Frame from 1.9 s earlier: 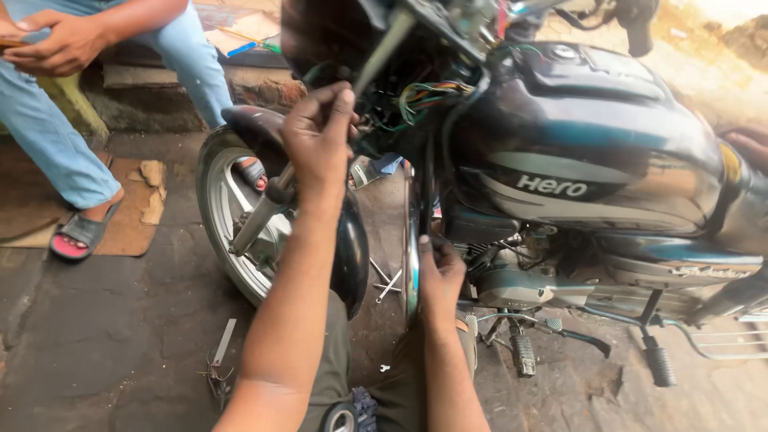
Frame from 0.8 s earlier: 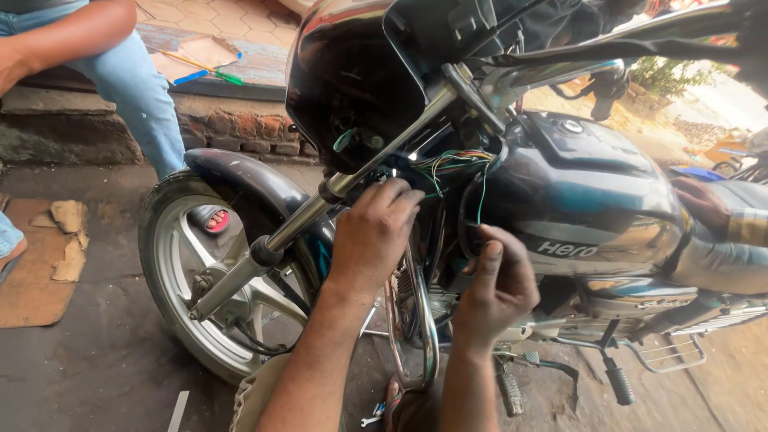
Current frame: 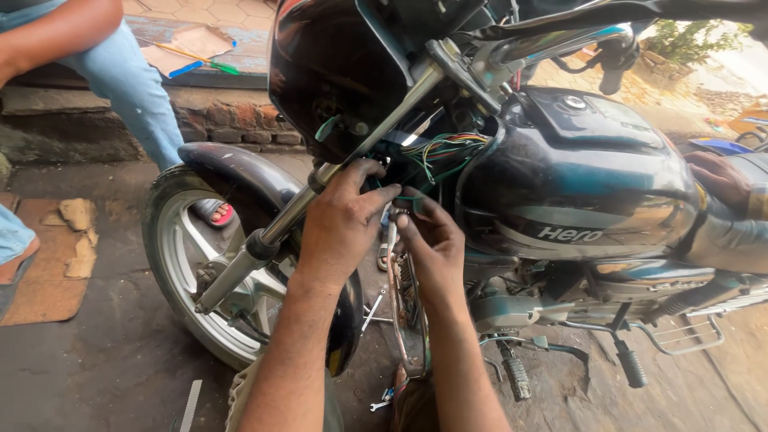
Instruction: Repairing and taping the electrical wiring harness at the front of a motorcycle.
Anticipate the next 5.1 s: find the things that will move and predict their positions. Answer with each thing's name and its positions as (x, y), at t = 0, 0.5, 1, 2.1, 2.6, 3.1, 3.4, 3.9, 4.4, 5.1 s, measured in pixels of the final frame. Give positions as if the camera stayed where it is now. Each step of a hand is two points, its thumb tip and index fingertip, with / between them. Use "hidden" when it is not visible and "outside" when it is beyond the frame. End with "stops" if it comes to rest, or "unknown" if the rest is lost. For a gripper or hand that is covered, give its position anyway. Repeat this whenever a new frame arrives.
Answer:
long green wire: (444, 176) (479, 191) stops
short green wire: hidden (372, 181) (380, 185) (396, 198) (394, 190) (390, 203) (390, 200) (388, 203) (384, 207) (375, 212)
left hand: (383, 208)/(397, 188) (366, 197)/(371, 189) (387, 206)/(388, 199) (389, 191)/(392, 200) (402, 199)/(396, 195) (375, 187)/(385, 211) (380, 186)/(375, 203) (380, 191)/(371, 195) (371, 185)/(378, 207) (371, 172)/(379, 174)
right hand: (400, 217)/(409, 190) (390, 214)/(391, 210) (401, 215)/(391, 221) (406, 212)/(401, 220) (410, 210)/(406, 217) (399, 211)/(403, 215) (403, 210)/(405, 216) (393, 214)/(395, 217) (388, 220)/(390, 223) (363, 278)/(370, 279)

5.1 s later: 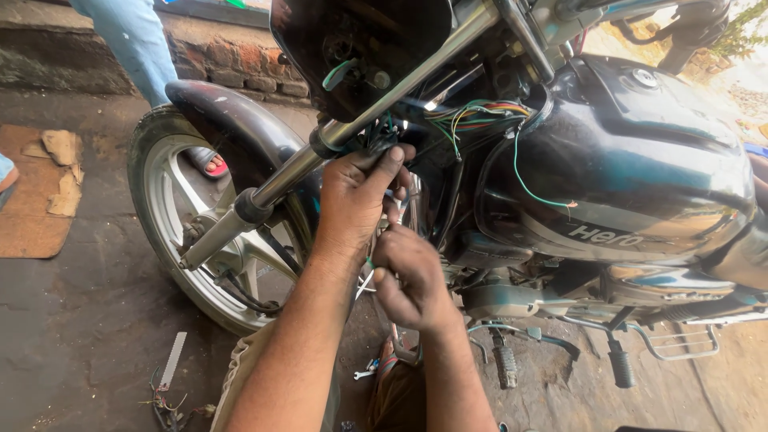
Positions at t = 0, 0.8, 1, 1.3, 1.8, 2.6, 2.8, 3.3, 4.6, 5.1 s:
long green wire: (522, 184) (522, 184) (496, 177) (467, 166) (457, 156) (456, 158) (455, 153) (459, 154) (480, 134) (476, 126)
short green wire: (400, 198) (406, 185) (414, 176) hidden hidden hidden hidden hidden hidden hidden
left hand: (401, 153)/(410, 155) (410, 175)/(399, 180) (405, 163)/(386, 163) (393, 182)/(411, 154) (397, 189)/(403, 166) (402, 177)/(409, 171) (402, 176)/(407, 167) (405, 177)/(407, 168) (420, 160)/(420, 156) unknown
right hand: (379, 272)/(386, 273) (552, 225)/(584, 240) (513, 204)/(525, 202) (421, 209)/(426, 191) (407, 189)/(416, 178) (421, 192)/(402, 192) (406, 196)/(429, 172) (418, 186)/(415, 189) (425, 169)/(426, 169) (438, 171)/(442, 172)

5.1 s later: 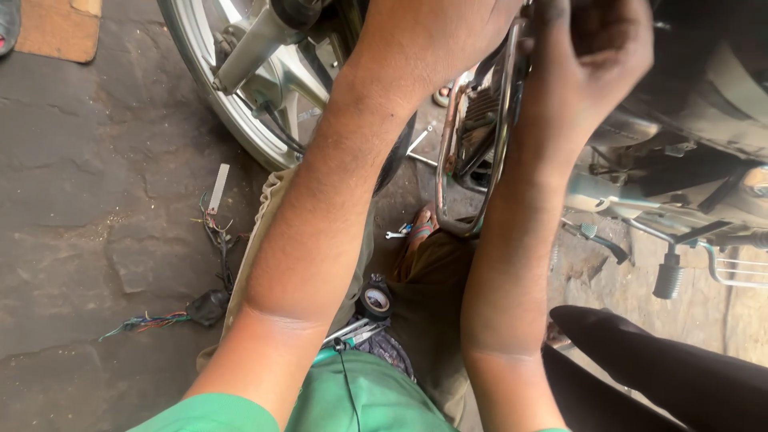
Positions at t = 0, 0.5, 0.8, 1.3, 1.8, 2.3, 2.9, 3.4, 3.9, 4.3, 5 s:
black electrical tape roll: (377, 299) (377, 299) (377, 299) (377, 299) (377, 299) (416, 213) (497, 33) (467, 56) (481, 71) (514, 7) outside
right hand: outside (548, 1)/outside (536, 13)/outside (540, 3)/outside (543, 19)/(541, 15) (548, 20)/(552, 4) (515, 68)/(558, 15) (511, 65)/(520, 42) (537, 53)/(534, 54) outside outside

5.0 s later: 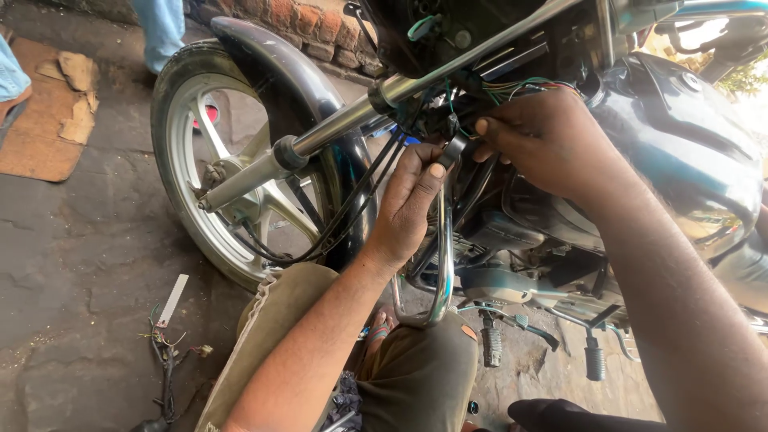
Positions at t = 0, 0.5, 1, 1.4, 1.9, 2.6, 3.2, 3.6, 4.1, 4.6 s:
black electrical tape roll: (451, 152) (458, 156) (464, 126) (478, 116) (469, 165) (481, 99) (463, 162) (467, 171) (480, 101) (446, 143)
left hand: (437, 166)/(448, 159) (444, 171)/(452, 164) (463, 147)/(461, 140) (457, 88)/(460, 126) (457, 188)/(473, 117) (476, 133)/(458, 79) (458, 143)/(457, 129) (458, 134)/(456, 127) (457, 130)/(452, 117) (452, 125)/(452, 98)
right hand: (481, 126)/(483, 143) (483, 132)/(479, 134) (484, 143)/(486, 132) (477, 166)/(472, 142) (483, 139)/(485, 124) (489, 141)/(485, 125) (479, 146)/(479, 127) (469, 165)/(468, 140) (488, 105)/(508, 59) (471, 147)/(466, 92)

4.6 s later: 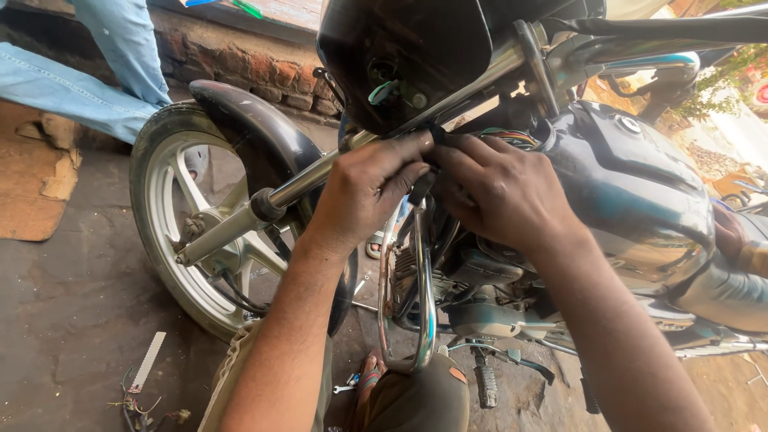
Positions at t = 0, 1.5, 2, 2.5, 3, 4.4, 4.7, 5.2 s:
black electrical tape roll: (422, 187) (462, 141) (437, 200) (455, 137) (445, 193) (427, 203) hidden hidden
short green wire: hidden hidden hidden hidden hidden (415, 163) (431, 166) (462, 174)
left hand: (427, 169)/(425, 145) (435, 173)/(428, 163) (438, 167)/(430, 161) (433, 172)/(428, 164) (435, 162)/(427, 157) (455, 199)/(433, 190) (444, 341)/(448, 331) outside
right hand: (446, 188)/(437, 139) (439, 171)/(476, 100) (436, 232)/(444, 168) (453, 136)/(471, 99) (427, 234)/(443, 137) (438, 179)/(438, 169) (444, 158)/(450, 157) (464, 192)/(468, 181)

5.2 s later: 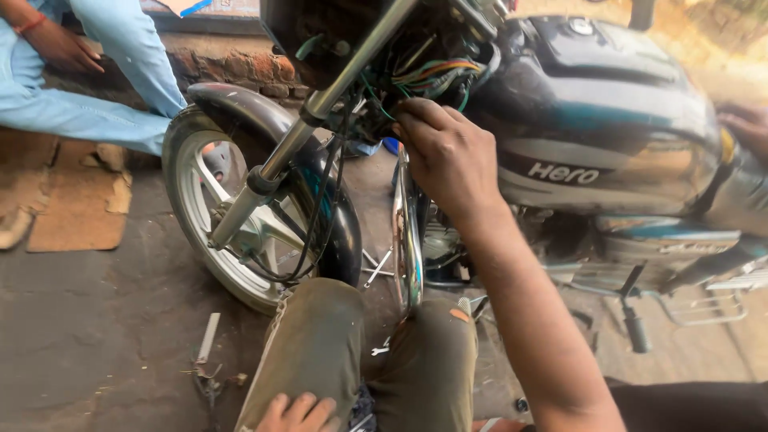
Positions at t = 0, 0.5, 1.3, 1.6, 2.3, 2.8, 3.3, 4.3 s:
long green wire: (432, 96) (456, 101) stops
multicolored wiring harness bundle: (442, 74) (442, 74) (437, 82) (443, 70) (443, 56) (430, 65) (430, 64) (439, 64)
left hand: (320, 428)/(324, 418) (419, 240)/(415, 205) (434, 98)/(423, 86) (428, 93)/(414, 71) (432, 55)/(432, 42) (441, 75)/(434, 47) (435, 72)/(433, 44) (451, 47)/(463, 29)
right hand: (391, 128)/(394, 117) (430, 133)/(431, 118) (430, 158)/(426, 116) (444, 158)/(437, 98) (422, 96)/(424, 72) (413, 86)/(402, 85) (413, 94)/(405, 83) (423, 98)/(415, 83)

